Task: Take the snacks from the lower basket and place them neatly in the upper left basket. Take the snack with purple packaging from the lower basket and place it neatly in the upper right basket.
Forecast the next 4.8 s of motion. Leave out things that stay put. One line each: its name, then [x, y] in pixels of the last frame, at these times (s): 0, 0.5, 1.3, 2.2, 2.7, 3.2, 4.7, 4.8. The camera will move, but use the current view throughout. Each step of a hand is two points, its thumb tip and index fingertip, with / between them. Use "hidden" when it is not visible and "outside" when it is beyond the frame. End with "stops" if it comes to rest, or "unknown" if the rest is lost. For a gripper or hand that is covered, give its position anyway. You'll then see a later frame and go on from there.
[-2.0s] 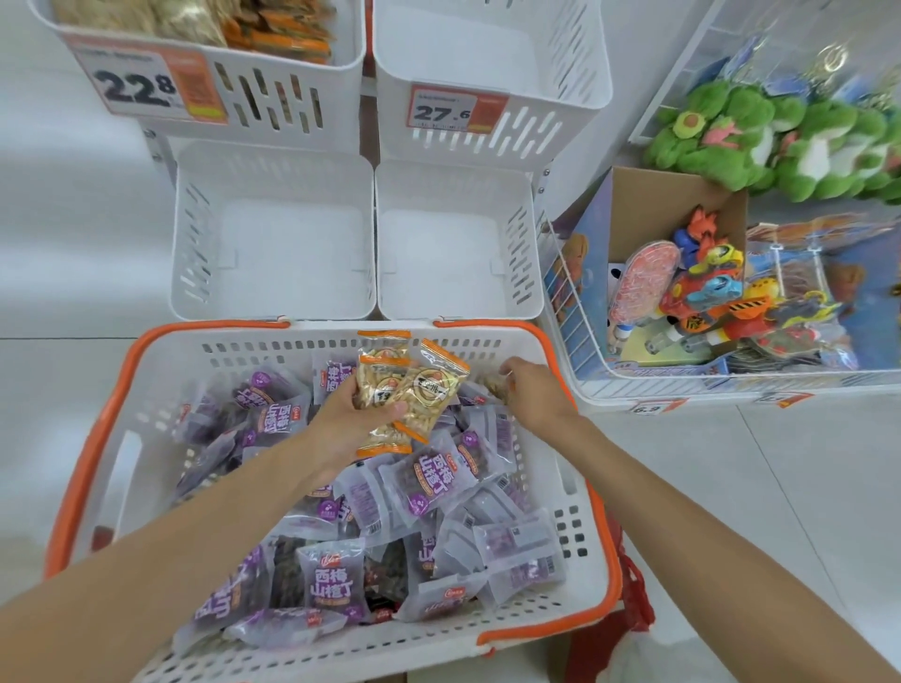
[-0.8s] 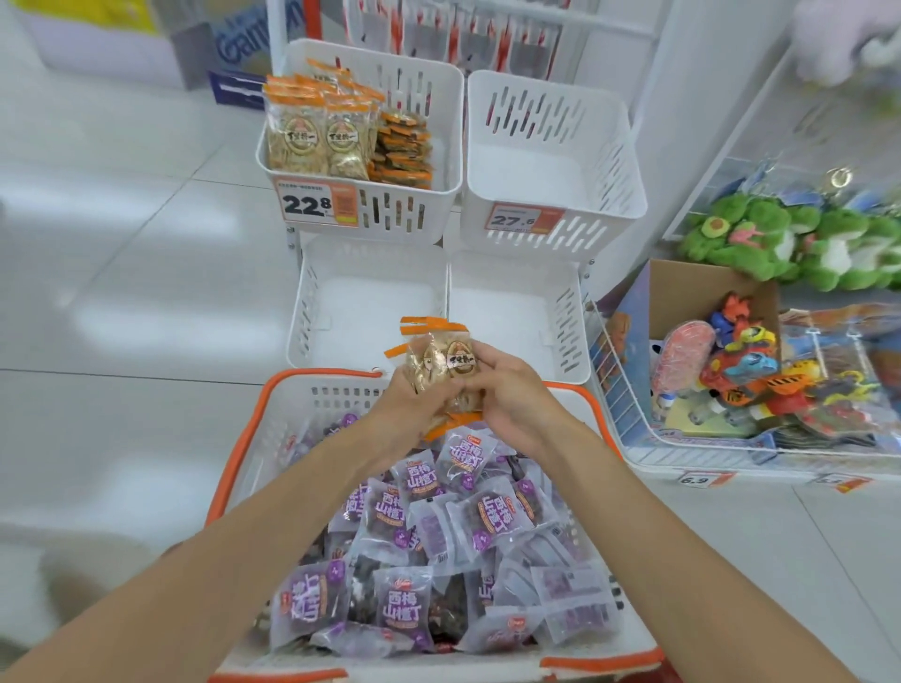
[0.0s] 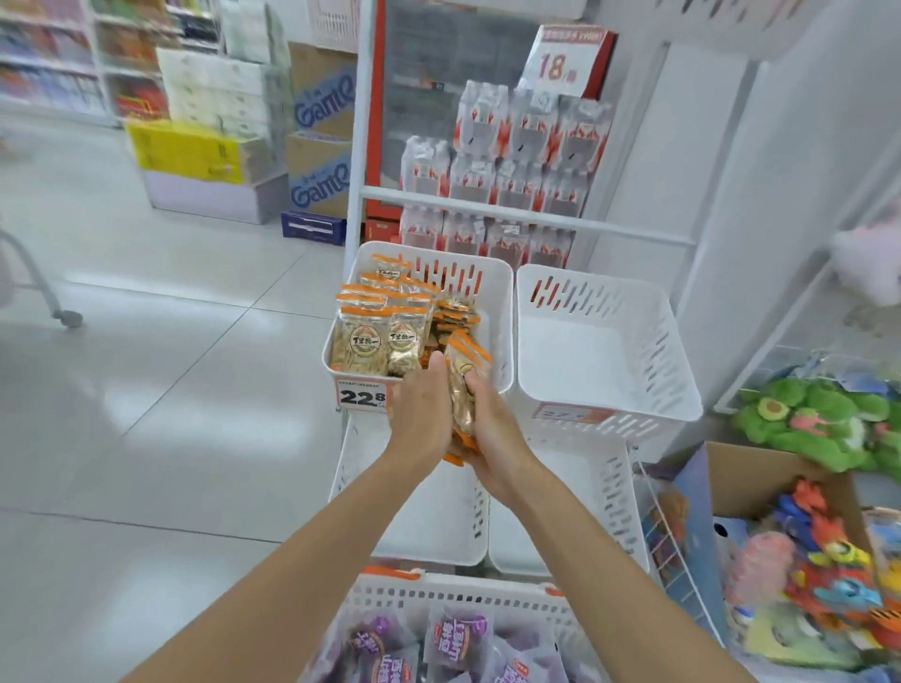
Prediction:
bunch of orange-edged snack packets: [463, 394] [444, 342] [453, 346] stops
left hand: [436, 356]/[463, 386] [397, 346]/[376, 300] [410, 363]/[372, 290] [366, 309]/[367, 306] [404, 349]/[395, 303] [412, 359]/[402, 306] outside outside/[401, 682]
right hand: [467, 376]/[443, 383] [435, 323]/[450, 312] [435, 367]/[465, 319] [456, 358]/[483, 312] [441, 351]/[470, 304] [431, 365]/[469, 314] outside outside

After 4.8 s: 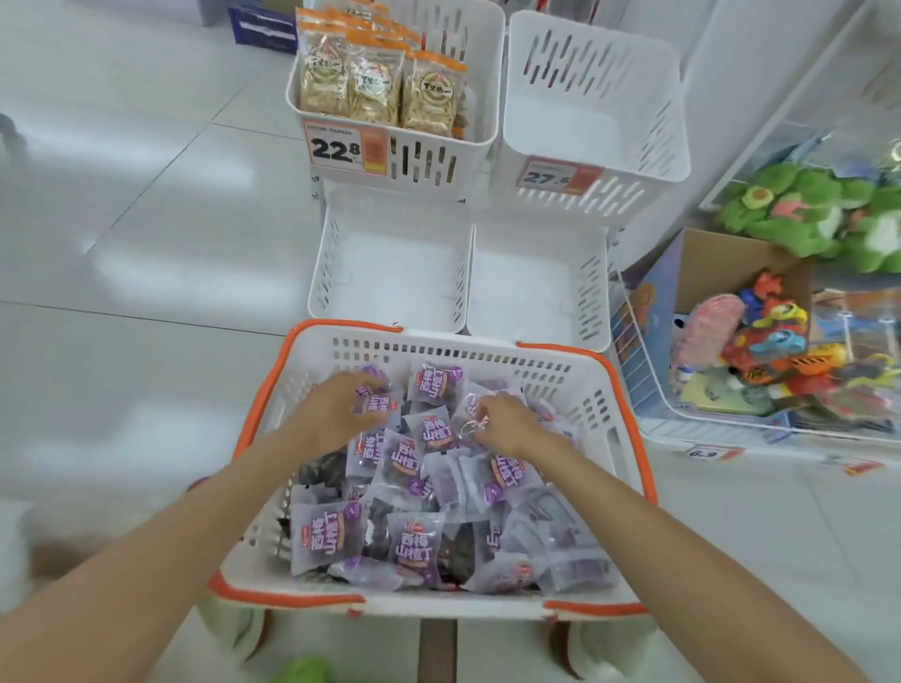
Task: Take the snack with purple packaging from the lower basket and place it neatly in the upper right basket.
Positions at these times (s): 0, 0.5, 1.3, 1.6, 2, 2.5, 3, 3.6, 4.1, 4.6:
bunch of purple snack packets: [377, 404] [491, 407] [473, 372] [492, 326] [564, 176] [540, 151] hidden hidden hidden hidden
bunch of purple snack packets: hidden hidden hidden hidden hidden hidden hidden [439, 381] [368, 367] [398, 379]
left hand: [388, 415]/[386, 394] [497, 446]/[484, 377] [447, 351]/[473, 367] [495, 366]/[481, 339] [561, 226]/[544, 168] [536, 161]/[516, 82] [527, 163]/[517, 117] [432, 390]/[425, 357] [383, 386]/[384, 386] [392, 374]/[384, 379]
right hand: [476, 435]/[479, 431] [487, 423]/[491, 373] [493, 373]/[480, 368] [502, 339]/[505, 344] [548, 190]/[541, 176] [534, 160]/[529, 162] [551, 140]/[556, 115] [493, 412]/[490, 390] [424, 432]/[431, 391] [441, 400]/[457, 374]

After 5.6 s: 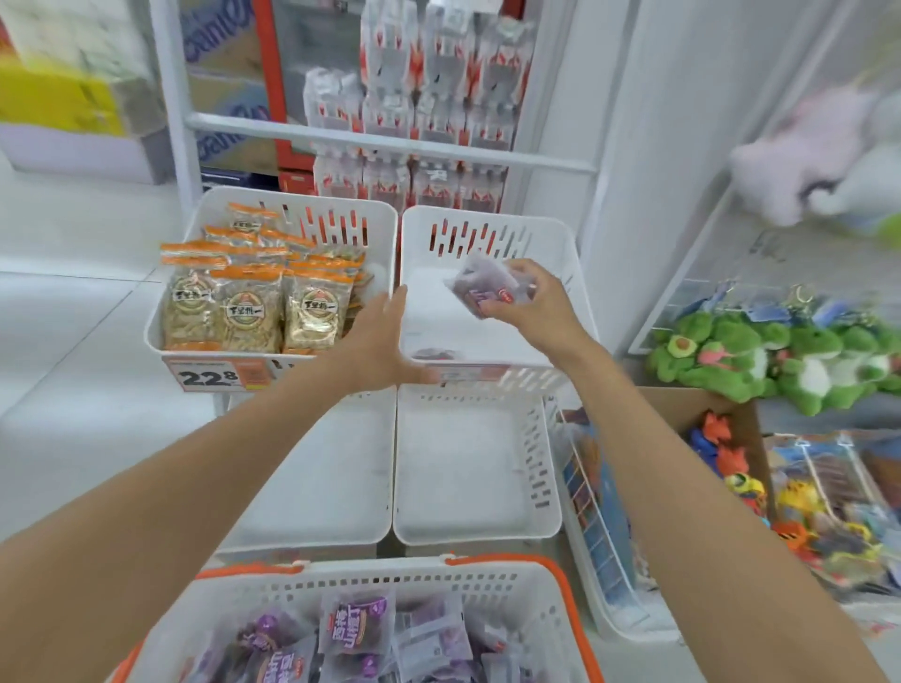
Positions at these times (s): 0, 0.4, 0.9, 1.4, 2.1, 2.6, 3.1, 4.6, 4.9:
bunch of purple snack packets: [490, 286] [440, 342] [432, 339] stops
bunch of purple snack packets: hidden hidden hidden hidden [343, 657] [343, 659] [333, 671] [346, 602] [335, 583]
left hand: [456, 381]/[405, 287] [444, 371]/[400, 275] [442, 371]/[399, 280] [438, 367]/[399, 283] [310, 663]/[306, 607] outside/[330, 640] [308, 678]/[304, 669] [339, 621]/[348, 589] [350, 621]/[356, 573]
right hand: [480, 310]/[492, 279] [444, 340]/[443, 326] [419, 334]/[429, 319] [429, 323]/[442, 292] [464, 671]/[433, 627] [453, 639]/[435, 611] outside/[384, 598] [371, 615]/[396, 591] [353, 611]/[373, 568]

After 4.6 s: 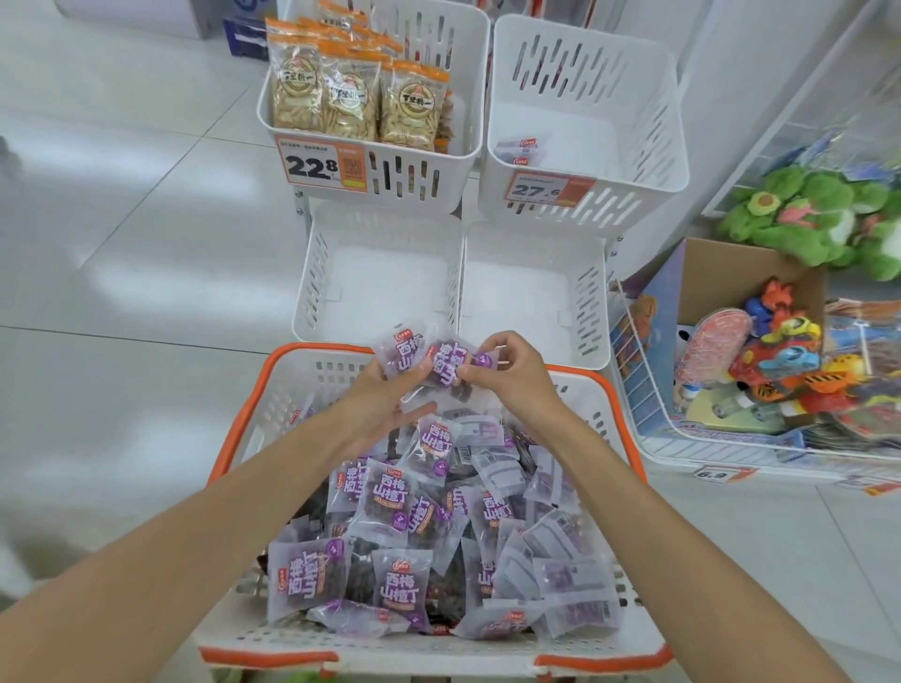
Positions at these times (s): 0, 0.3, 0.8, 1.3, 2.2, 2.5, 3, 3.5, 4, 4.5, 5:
bunch of purple snack packets: [434, 360] [428, 340] [507, 206] [560, 92] [512, 134] [513, 132] [513, 123] stops
bunch of purple snack packets: hidden hidden hidden hidden hidden hidden hidden [391, 418] [330, 405] [413, 354] [580, 79]
left hand: [432, 366]/[431, 361] [443, 361]/[444, 339] [509, 253]/[500, 203] [529, 186]/[492, 80] [527, 181]/[488, 81] [527, 180]/[489, 86] [462, 271]/[447, 216] [389, 428]/[375, 370] [343, 418]/[341, 407] [420, 397]/[402, 354] [554, 168]/[506, 81]
right hand: [456, 369]/[477, 356] [444, 359]/[457, 338] [509, 224]/[523, 160] [551, 108]/[561, 73] [501, 138]/[520, 101] [509, 136]/[530, 116] [490, 278]/[488, 255] [426, 434]/[431, 420] [385, 513]/[396, 470] [410, 378]/[418, 320] [567, 98]/[584, 71]

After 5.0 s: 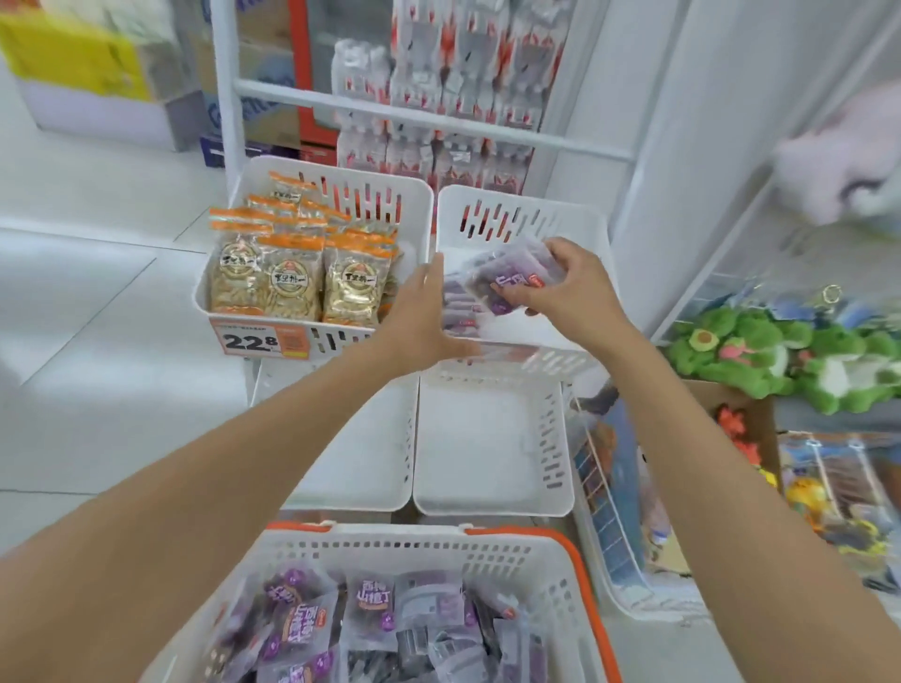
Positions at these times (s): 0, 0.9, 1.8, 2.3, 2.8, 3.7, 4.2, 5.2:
bunch of purple snack packets: [512, 276] [461, 258] stops
bunch of purple snack packets: hidden hidden hidden hidden [285, 609] [267, 629] [322, 557] [543, 298]
left hand: [496, 351]/[447, 259] [479, 348]/[440, 246] [479, 347]/[441, 246] [453, 353]/[432, 292] [304, 608]/[287, 556] [264, 631]/[260, 599] [344, 572]/[328, 530] [494, 341]/[460, 267]
right hand: [502, 292]/[517, 266] [444, 258]/[463, 234] [446, 272]/[460, 244] [479, 325]/[485, 294] [372, 658]/[375, 592] outside/[332, 658] [343, 556]/[330, 563] [534, 316]/[537, 292]

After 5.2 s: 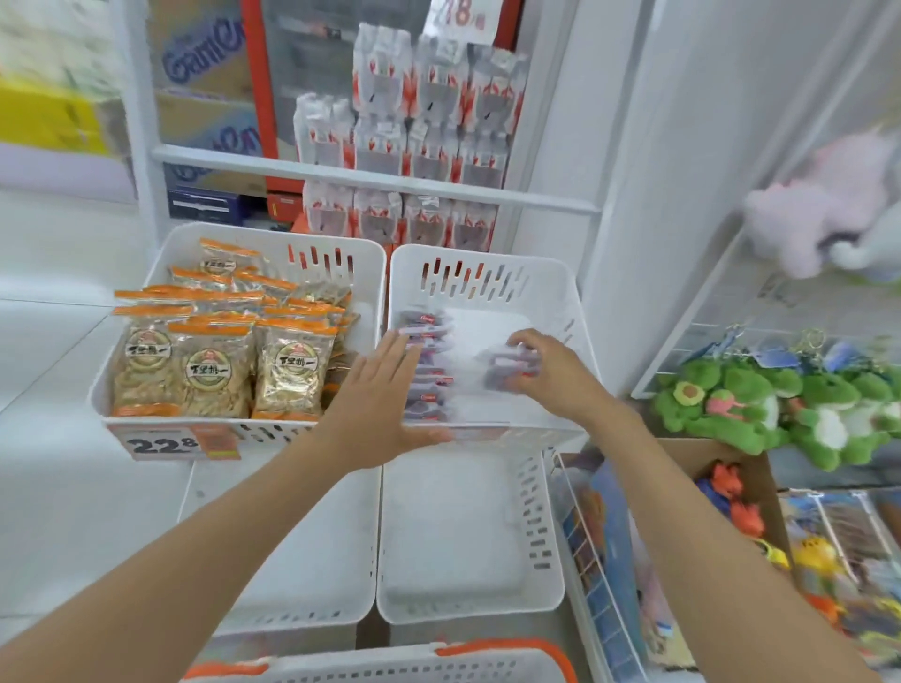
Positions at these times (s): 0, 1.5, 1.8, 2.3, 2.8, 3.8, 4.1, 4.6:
bunch of purple snack packets: [511, 368] [475, 413] stops
bunch of purple snack packets: hidden hidden hidden outside outside [517, 383] [513, 367] [476, 381]
left hand: [456, 427]/[416, 337] outside outside outside outside [465, 474]/[442, 371] [451, 437]/[419, 342] [451, 421]/[417, 340]
right hand: [503, 386]/[504, 358] outside outside outside outside [512, 397]/[533, 362] [508, 378]/[520, 356] [464, 393]/[467, 365]

